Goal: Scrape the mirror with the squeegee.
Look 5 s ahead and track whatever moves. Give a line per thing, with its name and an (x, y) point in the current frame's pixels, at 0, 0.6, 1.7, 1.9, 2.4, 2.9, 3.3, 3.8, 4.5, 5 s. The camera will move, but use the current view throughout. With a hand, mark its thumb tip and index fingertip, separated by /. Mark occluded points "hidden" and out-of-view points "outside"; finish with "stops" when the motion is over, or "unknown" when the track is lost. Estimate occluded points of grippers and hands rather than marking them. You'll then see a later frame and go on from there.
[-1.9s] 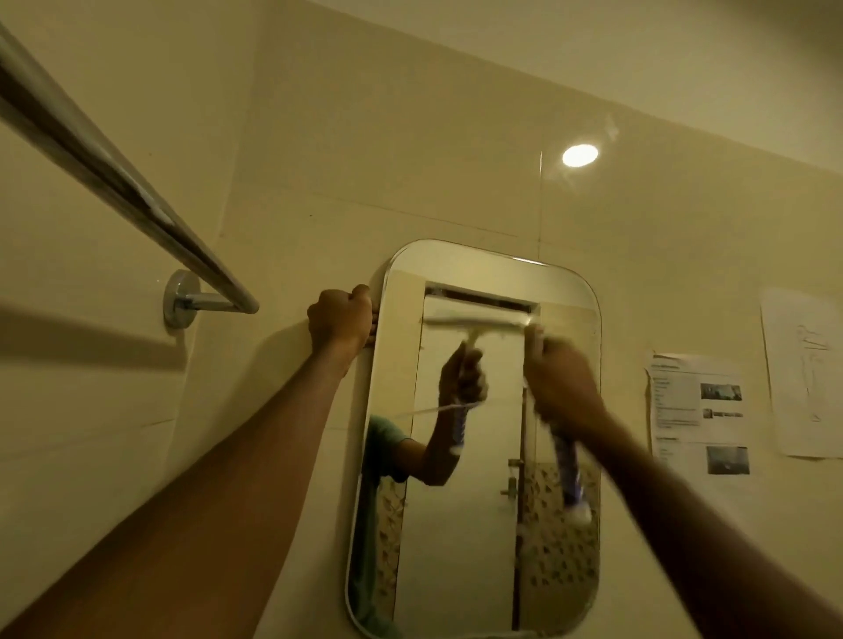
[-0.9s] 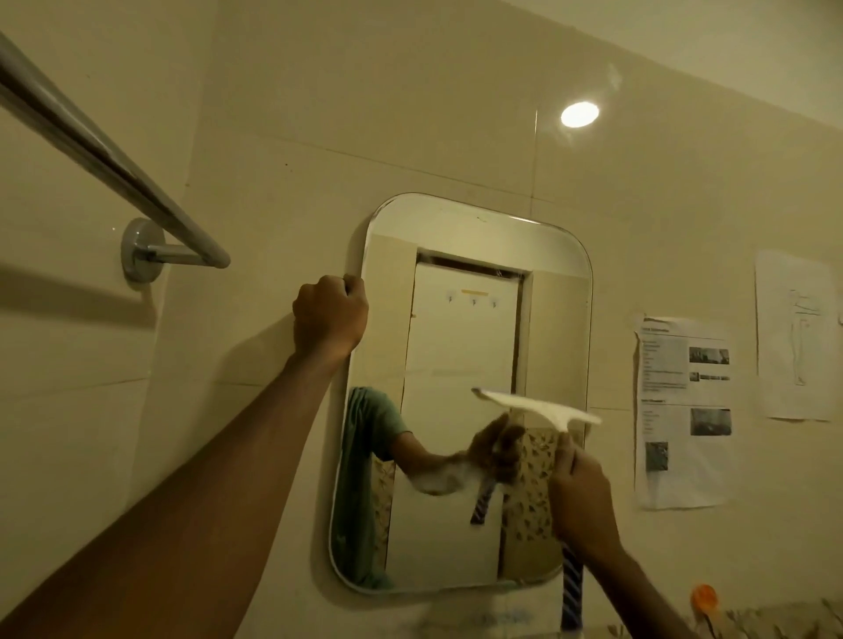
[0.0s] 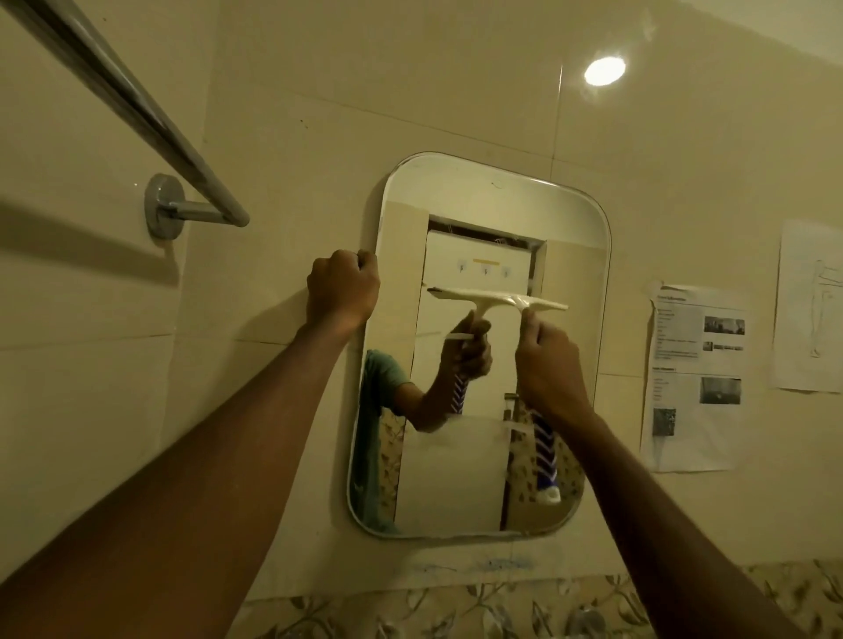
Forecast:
white squeegee with blue striped handle: (527, 316) (466, 321) (546, 356) (519, 440) (568, 384) (594, 418) (571, 511) (499, 547) (474, 506) (446, 517)
left hand: (359, 244)/(364, 285) (354, 243)/(369, 277) (355, 292)/(363, 324) (353, 291)/(361, 323) (356, 292)/(364, 318) (350, 302)/(364, 330) (351, 305)/(365, 327) (354, 306)/(362, 329) (354, 307)/(364, 334) (353, 310)/(361, 337)
right hand: (528, 308)/(510, 346) (460, 316)/(447, 349) (547, 356)/(529, 399) (517, 450)/(496, 487) (570, 384)/(550, 419) (592, 412)/(564, 441) (572, 506)/(542, 535) (503, 539)/(470, 553) (474, 512)/(455, 558) (443, 525)/(424, 572)

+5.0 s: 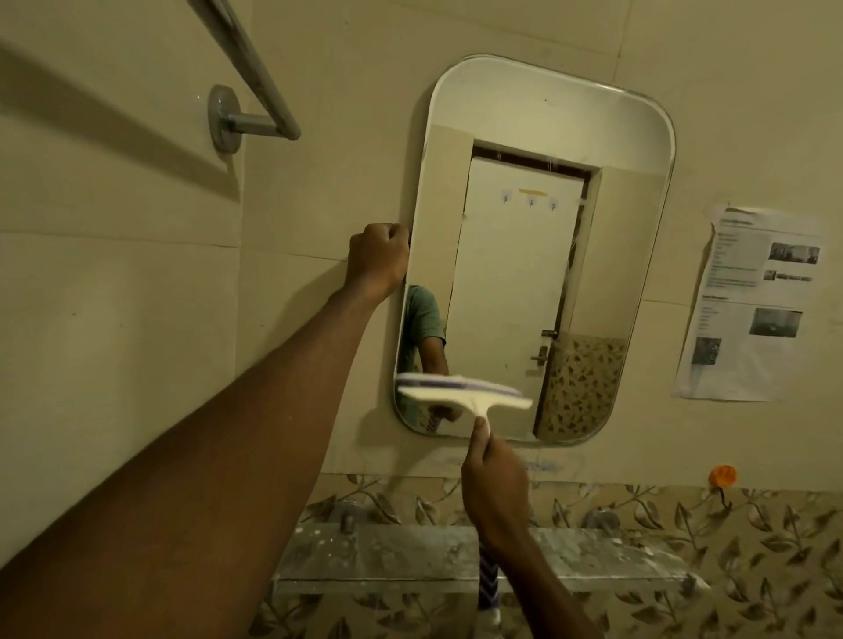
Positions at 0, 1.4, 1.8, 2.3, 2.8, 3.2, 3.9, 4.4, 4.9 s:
white squeegee with blue striped handle: (481, 414) (521, 411) (519, 441) (539, 401) (588, 152) (559, 282) (595, 215) (607, 233) (644, 206)
left hand: (399, 226)/(406, 254) (396, 224)/(406, 251) (397, 223)/(406, 250) (396, 221)/(410, 243) (411, 137)/(422, 174) stops
right hand: (478, 420)/(459, 456) (522, 418)/(510, 458) (520, 447)/(506, 488) (538, 409)/(521, 445) (592, 130)/(569, 179) (554, 269)/(539, 315) (586, 192)/(581, 241) (604, 222)/(590, 267) (638, 196)/(624, 234)

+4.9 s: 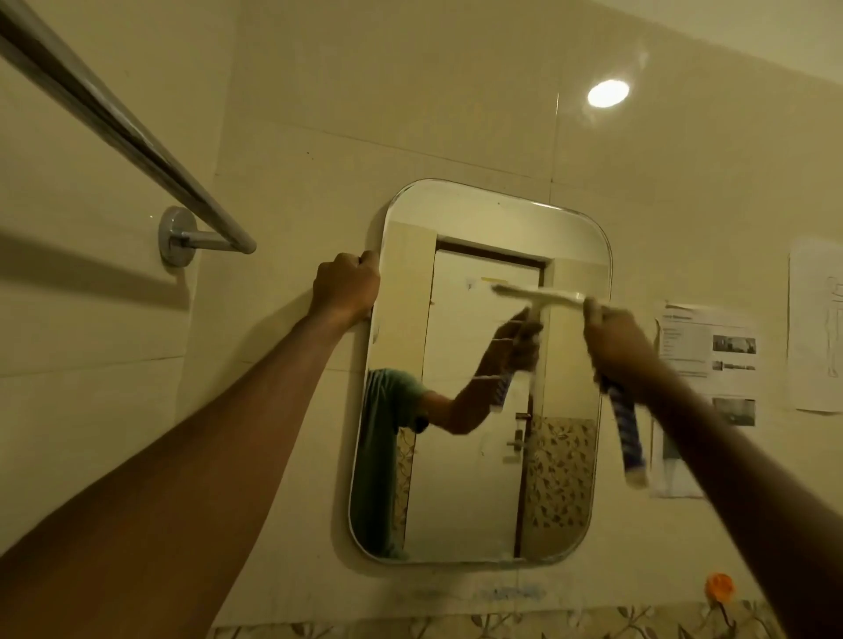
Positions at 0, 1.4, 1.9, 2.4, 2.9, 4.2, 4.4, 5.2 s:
white squeegee with blue striped handle: (590, 310) (496, 337) (475, 331) (530, 331) (579, 321) (511, 457) (487, 476) (513, 437)
left hand: (366, 251)/(373, 281) (357, 241)/(377, 279) (344, 238)/(377, 282) (364, 291)/(369, 320) (366, 292)/(371, 319) (362, 313)/(369, 343) (361, 314)/(367, 345) (357, 337)/(363, 371)
right hand: (583, 300)/(576, 335) (491, 334)/(485, 376) (472, 330)/(461, 376) (532, 324)/(519, 371) (576, 311)/(562, 354) (513, 458)/(488, 501) (489, 474)/(471, 526) (517, 437)/(500, 481)

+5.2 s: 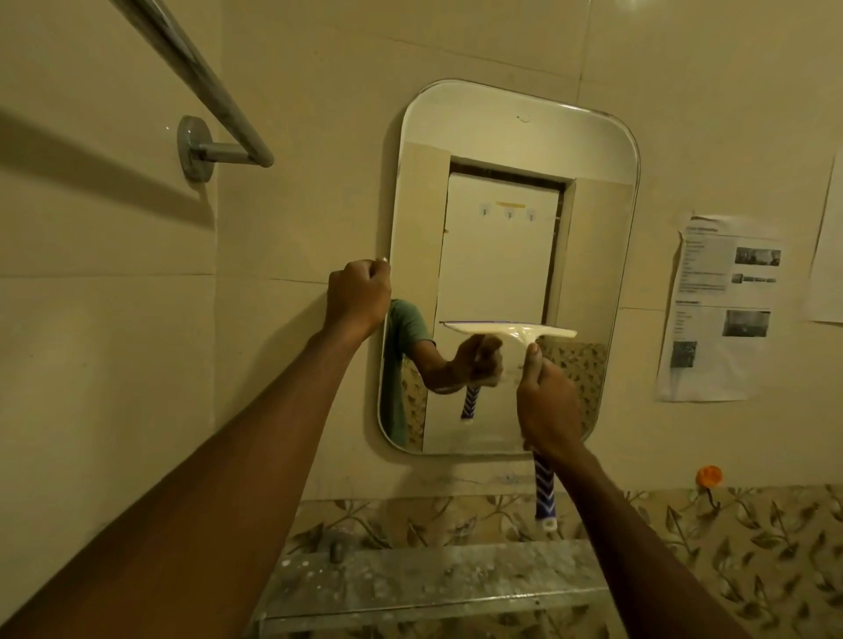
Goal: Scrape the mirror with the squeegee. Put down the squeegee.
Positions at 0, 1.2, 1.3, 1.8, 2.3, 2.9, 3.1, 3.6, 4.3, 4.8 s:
white squeegee with blue striped handle: (531, 345) (503, 476) (507, 464) (446, 463) (452, 471) (460, 461) (431, 438) (545, 469) (639, 512) outside
left hand: (380, 254)/(387, 288) (382, 290)/(389, 313) (386, 291)/(389, 307) (384, 289)/(393, 313) (383, 289)/(394, 315) (387, 294)/(395, 319) (389, 294)/(393, 308) (399, 299)/(386, 300) (498, 387)/(466, 348) (733, 589)/(705, 543)
right hand: (535, 345)/(517, 384) (506, 481)/(496, 523) (509, 475)/(496, 509) (446, 467)/(462, 475) (457, 475)/(469, 481) (463, 466)/(475, 475) (438, 440)/(457, 455) (550, 472)/(571, 502) (647, 526)/(642, 560) outside

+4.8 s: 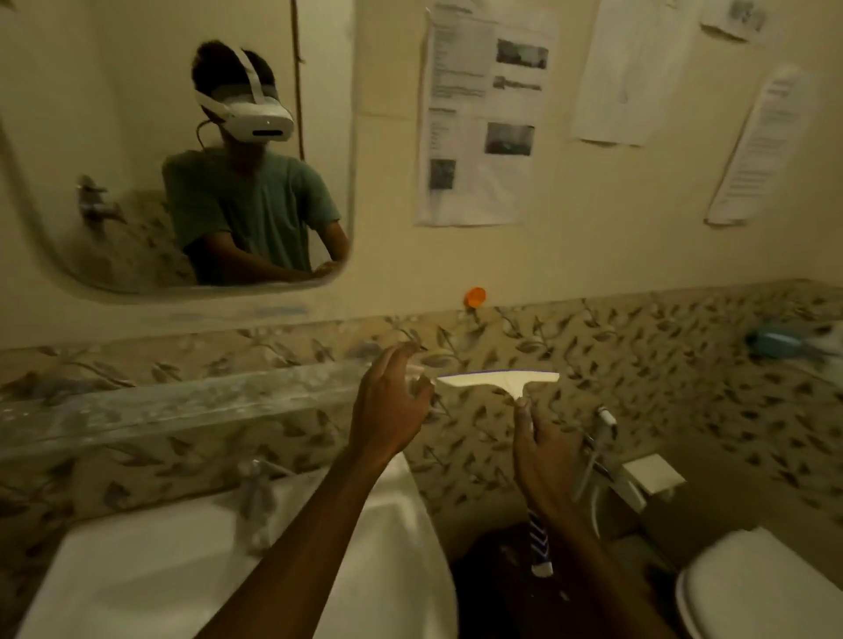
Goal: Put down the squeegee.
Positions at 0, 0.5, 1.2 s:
white squeegee with blue striped handle: (518, 394) (660, 500) (568, 558)
left hand: (427, 377)/(420, 347) (594, 500)/(566, 476) (545, 556)/(530, 548)
right hand: (524, 401)/(512, 430) (662, 498)/(646, 508) (564, 556)/(565, 567)

